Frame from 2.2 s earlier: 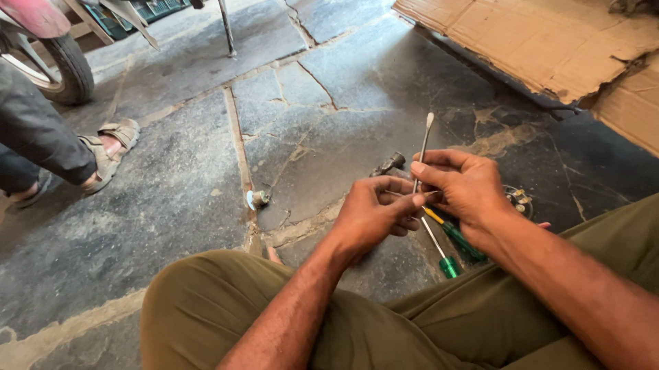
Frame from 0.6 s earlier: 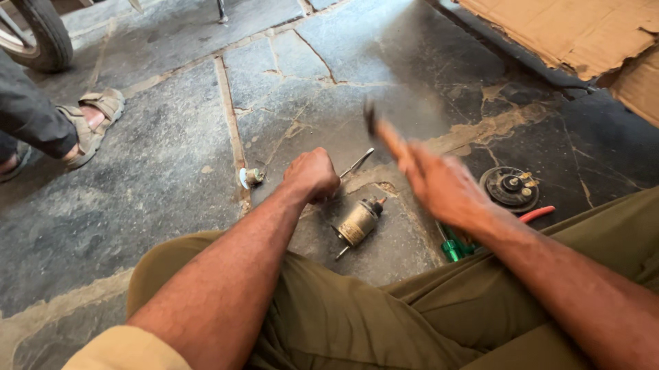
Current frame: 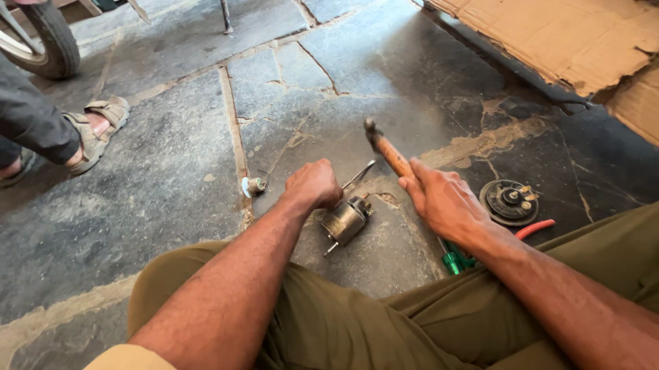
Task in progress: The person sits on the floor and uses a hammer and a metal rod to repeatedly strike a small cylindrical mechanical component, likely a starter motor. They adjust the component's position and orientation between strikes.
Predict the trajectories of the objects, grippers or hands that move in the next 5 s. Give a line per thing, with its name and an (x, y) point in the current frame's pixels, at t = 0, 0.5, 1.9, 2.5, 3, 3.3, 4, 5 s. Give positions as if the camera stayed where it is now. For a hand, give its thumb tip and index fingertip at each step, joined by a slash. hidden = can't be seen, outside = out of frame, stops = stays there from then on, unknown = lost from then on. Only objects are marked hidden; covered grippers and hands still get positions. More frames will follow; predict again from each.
thin metal rod with flat tip: (350, 182) (350, 182) (351, 181) (352, 168) (382, 117) (403, 135) (417, 160) (409, 202)
wooden-handled ball-peen hammer: (399, 164) (398, 158) (404, 166) (428, 148) (439, 171) (439, 173) (439, 180) (439, 180)
cylindrical metal starter solenoid: (346, 220) (346, 220) (346, 220) (346, 220) (346, 220) (346, 220) (361, 221) (370, 234)
left hand: (328, 198)/(326, 189) (330, 199)/(326, 190) (328, 200)/(325, 190) (343, 183)/(339, 187) (377, 151)/(390, 158) (393, 167)/(402, 173) (361, 250)/(339, 219) (364, 266)/(346, 224)
right hand: (403, 178)/(413, 169) (406, 174)/(413, 161) (409, 178)/(417, 174) (424, 169)/(437, 151) (428, 174)/(441, 163) (411, 150)/(399, 141) (420, 160)/(419, 154) (383, 208)/(388, 205)

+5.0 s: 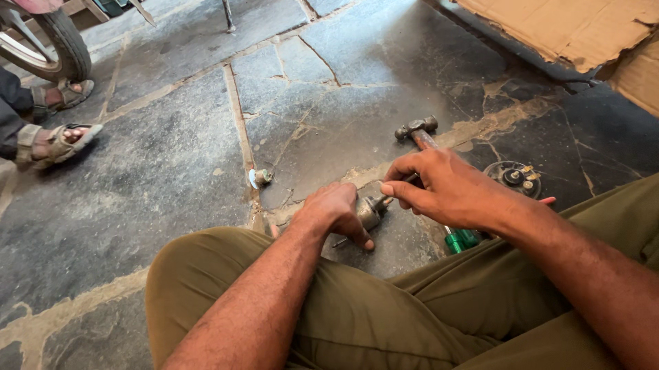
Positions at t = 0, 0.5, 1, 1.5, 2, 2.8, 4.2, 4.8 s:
thin metal rod with flat tip: (406, 182) (401, 190) (391, 197) (404, 178) (398, 185) (397, 175) (401, 168) (395, 186)
cylindrical metal starter solenoid: (368, 213) (368, 214) (372, 213) (377, 211) (377, 214) (376, 212) (379, 199) (375, 200)
left hand: (366, 249)/(347, 210) (367, 249)/(351, 206) (365, 246)/(363, 196) (375, 242)/(367, 193) (376, 242)/(368, 198) (375, 237)/(369, 198) (382, 210)/(371, 182) (381, 211)/(375, 185)
right hand: (380, 189)/(386, 186) (385, 199)/(398, 207) (382, 191)/(394, 190) (390, 174)/(403, 174) (385, 180)/(403, 184) (387, 166)/(394, 177) (392, 159)/(397, 168) (380, 188)/(380, 183)

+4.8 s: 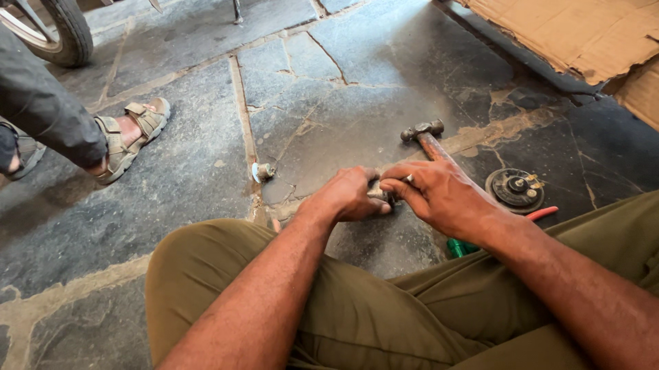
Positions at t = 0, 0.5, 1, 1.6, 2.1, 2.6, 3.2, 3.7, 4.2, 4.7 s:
thin metal rod with flat tip: (402, 184) (401, 174) (405, 171) (403, 172) (400, 168) (396, 163) (393, 169) (389, 173) (384, 162) (381, 160)
wooden-handled ball-peen hammer: (441, 156) (441, 156) (441, 156) (441, 156) (441, 156) (441, 156) (461, 157) (452, 181) (454, 184) (473, 175)
left hand: (386, 209)/(380, 182) (375, 218)/(380, 184) (377, 217)/(383, 184) (377, 217)/(382, 194) (398, 196)/(398, 179) (397, 186)/(390, 187) (396, 186)/(394, 184) (393, 187)/(390, 184) (392, 172)/(390, 169) (392, 175)/(388, 179)
right hand: (387, 185)/(387, 180) (397, 167)/(398, 169) (398, 163)/(403, 171) (395, 164)/(402, 174) (390, 165)/(394, 169) (410, 146)/(416, 138) (440, 135)/(450, 145) (464, 201)/(475, 149) (453, 212)/(467, 165) (471, 210)/(483, 168)

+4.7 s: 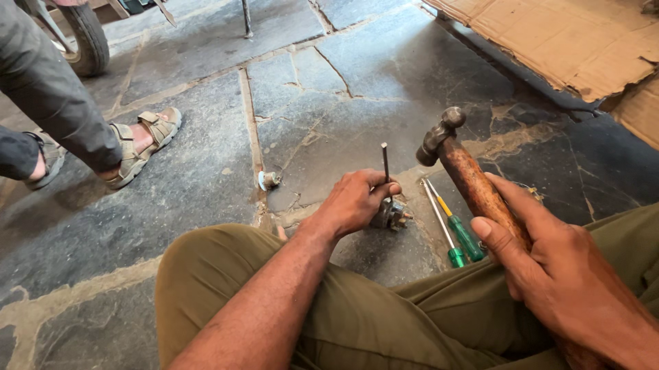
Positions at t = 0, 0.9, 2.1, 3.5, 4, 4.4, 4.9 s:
thin metal rod with flat tip: (387, 173) (392, 181) (396, 185) (417, 188) (417, 193) (448, 168) (424, 182)
wooden-handled ball-peen hammer: (478, 191) (448, 191) (474, 166) (414, 168) stops
left hand: (398, 187)/(393, 191) (397, 193)/(397, 193) (395, 193)/(396, 191) (400, 234)/(393, 209) (407, 235)/(400, 216) (402, 237)/(391, 207) (398, 244)/(387, 208)
right hand: (476, 224)/(488, 183) (450, 220)/(464, 164) (470, 202)/(488, 144) (422, 170)/(417, 184) (415, 173)/(417, 179) (459, 142)/(449, 162) (426, 166)/(422, 180)

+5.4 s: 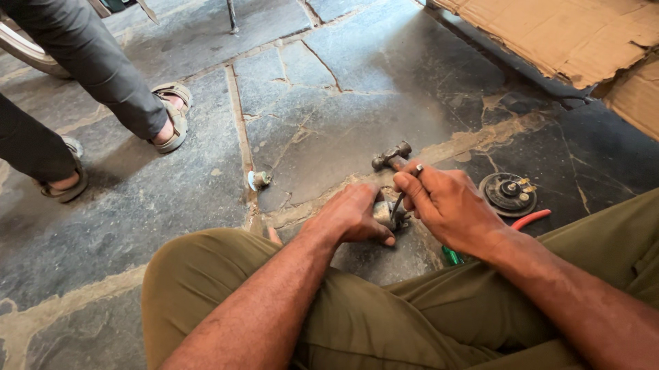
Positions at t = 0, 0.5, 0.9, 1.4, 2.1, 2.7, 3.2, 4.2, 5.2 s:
thin metal rod with flat tip: (405, 191) (412, 183) (400, 194) (403, 186) (402, 187) (398, 189) (393, 177) stops
wooden-handled ball-peen hammer: (403, 166) (403, 166) (403, 166) (403, 166) (403, 166) (403, 166) (430, 188) (458, 192) (469, 188)
left hand: (390, 243)/(378, 203) (387, 251)/(379, 201) (386, 250)/(379, 199) (389, 232)/(376, 192) (390, 228)/(378, 198) (389, 203)/(390, 177) (391, 193)/(387, 193) (385, 193)/(389, 191) (386, 196)/(388, 195)
right hand: (401, 175)/(407, 188) (410, 163)/(408, 177) (397, 179)/(403, 190) (404, 177)/(404, 179) (399, 179)/(400, 178) (389, 190)/(390, 184) (433, 210)/(448, 183) (488, 241)/(495, 204) (491, 233)/(497, 198)

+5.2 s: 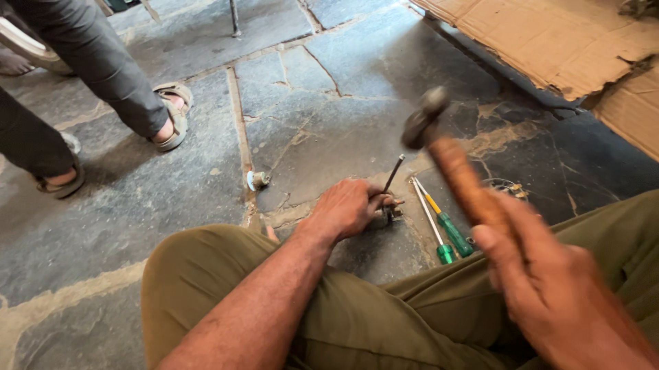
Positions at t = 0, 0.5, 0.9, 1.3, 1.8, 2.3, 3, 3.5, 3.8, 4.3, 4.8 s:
thin metal rod with flat tip: (391, 179) (394, 180) (395, 181) (394, 183) (390, 182) (384, 178) (379, 174) (381, 184) (383, 179) (373, 181) (371, 178)
wooden-handled ball-peen hammer: (468, 190) (516, 139) (523, 138) (476, 166) (466, 170) (449, 199) (475, 193) (448, 201) (615, 136) (454, 195) (522, 141)
cylindrical metal starter solenoid: (383, 215) (385, 214) (389, 214) (389, 213) (386, 210) (382, 209) (378, 203) (382, 208) (382, 206) (374, 206) (366, 204)
left hand: (386, 199)/(387, 197) (392, 196)/(389, 201) (396, 195)/(388, 204) (395, 194)/(383, 208) (391, 193)/(380, 203) (389, 192)/(375, 205) (394, 222)/(366, 204) (390, 193)/(385, 200) (387, 192)/(379, 203) (381, 197)/(367, 205) (378, 221)/(354, 209)
right hand: (488, 235)/(495, 202) (511, 211)/(517, 172) (527, 207)/(530, 171) (500, 217)/(501, 185) (494, 215)/(493, 189) (472, 240)/(479, 219) (489, 236)/(489, 211) (472, 238)/(481, 206) (499, 211)/(501, 172) (470, 237)/(474, 219) (523, 199)/(518, 170)

